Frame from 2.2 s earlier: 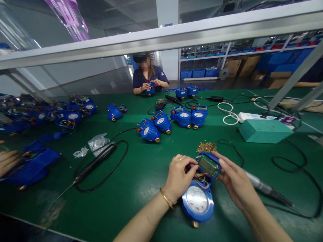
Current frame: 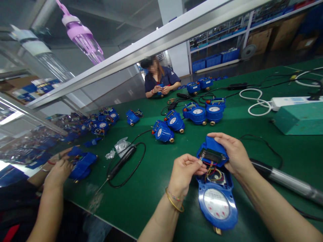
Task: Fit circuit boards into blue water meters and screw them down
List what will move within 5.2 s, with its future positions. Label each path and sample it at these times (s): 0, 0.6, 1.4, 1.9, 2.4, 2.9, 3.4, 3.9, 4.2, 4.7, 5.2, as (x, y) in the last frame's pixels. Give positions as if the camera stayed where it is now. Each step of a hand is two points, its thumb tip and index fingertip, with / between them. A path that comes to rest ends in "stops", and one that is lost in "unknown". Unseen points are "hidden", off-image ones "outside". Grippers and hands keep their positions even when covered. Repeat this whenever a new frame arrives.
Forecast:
LCD circuit board in blue holder: (213, 154) (214, 154) (212, 156) (215, 157) (216, 158) (209, 158) (211, 162) (212, 159) (210, 158) (206, 158) (208, 161)
left hand: (208, 160)/(200, 164) (209, 162)/(201, 163) (208, 164)/(200, 166) (211, 171)/(205, 143) (210, 171)/(212, 145) (208, 173)/(206, 149) (209, 176)/(208, 152) (212, 173)/(207, 149) (210, 171)/(205, 148) (206, 170)/(199, 149) (207, 174)/(201, 151)
right hand: (212, 138)/(208, 136) (214, 137)/(210, 136) (210, 142)/(204, 138) (208, 145)/(203, 142) unknown

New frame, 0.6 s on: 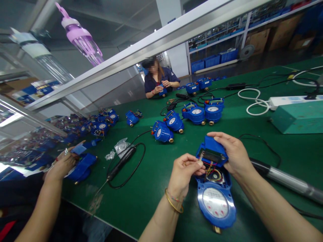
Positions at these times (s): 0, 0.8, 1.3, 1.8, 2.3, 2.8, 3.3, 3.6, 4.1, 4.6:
LCD circuit board in blue holder: (212, 154) (211, 155) (214, 157) (214, 158) (207, 158) (209, 162) (211, 159) (209, 157) (204, 158) (206, 160)
left hand: (207, 162)/(199, 162) (206, 164)/(199, 166) (210, 170)/(203, 142) (208, 170)/(210, 145) (207, 172)/(205, 148) (208, 175)/(207, 152) (210, 172)/(206, 149) (209, 170)/(204, 148) (204, 169)/(198, 148) (206, 173)/(199, 151)
right hand: (212, 137)/(208, 136) (208, 141)/(203, 138) (207, 144)/(201, 142) unknown

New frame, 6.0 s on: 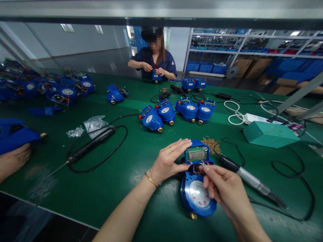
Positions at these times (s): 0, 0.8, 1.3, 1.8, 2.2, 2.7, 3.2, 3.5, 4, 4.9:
left hand: (191, 164)/(194, 144) (191, 164)/(194, 144) (192, 164)/(195, 145) (192, 164)/(193, 143) (192, 164)/(192, 143) (193, 164)/(192, 143) (193, 165)/(192, 144) (193, 165)/(191, 144) (194, 166)/(191, 144) (195, 173)/(193, 149)
right hand: (203, 166)/(198, 171) (203, 166)/(201, 173) (203, 166)/(199, 173) (201, 165)/(202, 176) (201, 164)/(204, 177) (201, 165)/(199, 171) (201, 165)/(202, 174) (201, 165)/(201, 174) (200, 165)/(199, 174) (199, 167)/(200, 181)

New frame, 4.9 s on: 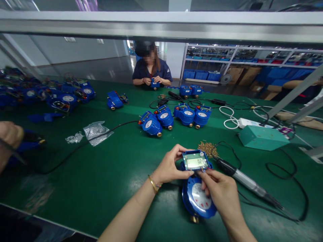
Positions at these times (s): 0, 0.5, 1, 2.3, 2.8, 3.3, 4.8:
LCD circuit board in blue holder: (195, 161) (194, 162) (194, 160) (196, 167) (200, 175) (199, 174) (194, 170)
left hand: (194, 176)/(192, 153) (204, 178)/(196, 152) (204, 171)/(199, 152) (202, 180)/(200, 158) (207, 193)/(206, 164) (204, 190)/(206, 163) (198, 178)/(200, 163)
right hand: (197, 170)/(200, 184) (198, 172)/(200, 186) (198, 176)/(198, 175) (205, 178)/(205, 187) (207, 180)/(207, 164) (208, 180)/(205, 163) unknown

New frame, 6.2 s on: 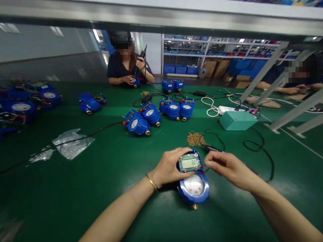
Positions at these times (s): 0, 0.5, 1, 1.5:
right hand: (205, 162)/(207, 170) (204, 160)/(206, 167) (205, 162)/(207, 168) (202, 164)/(199, 167)

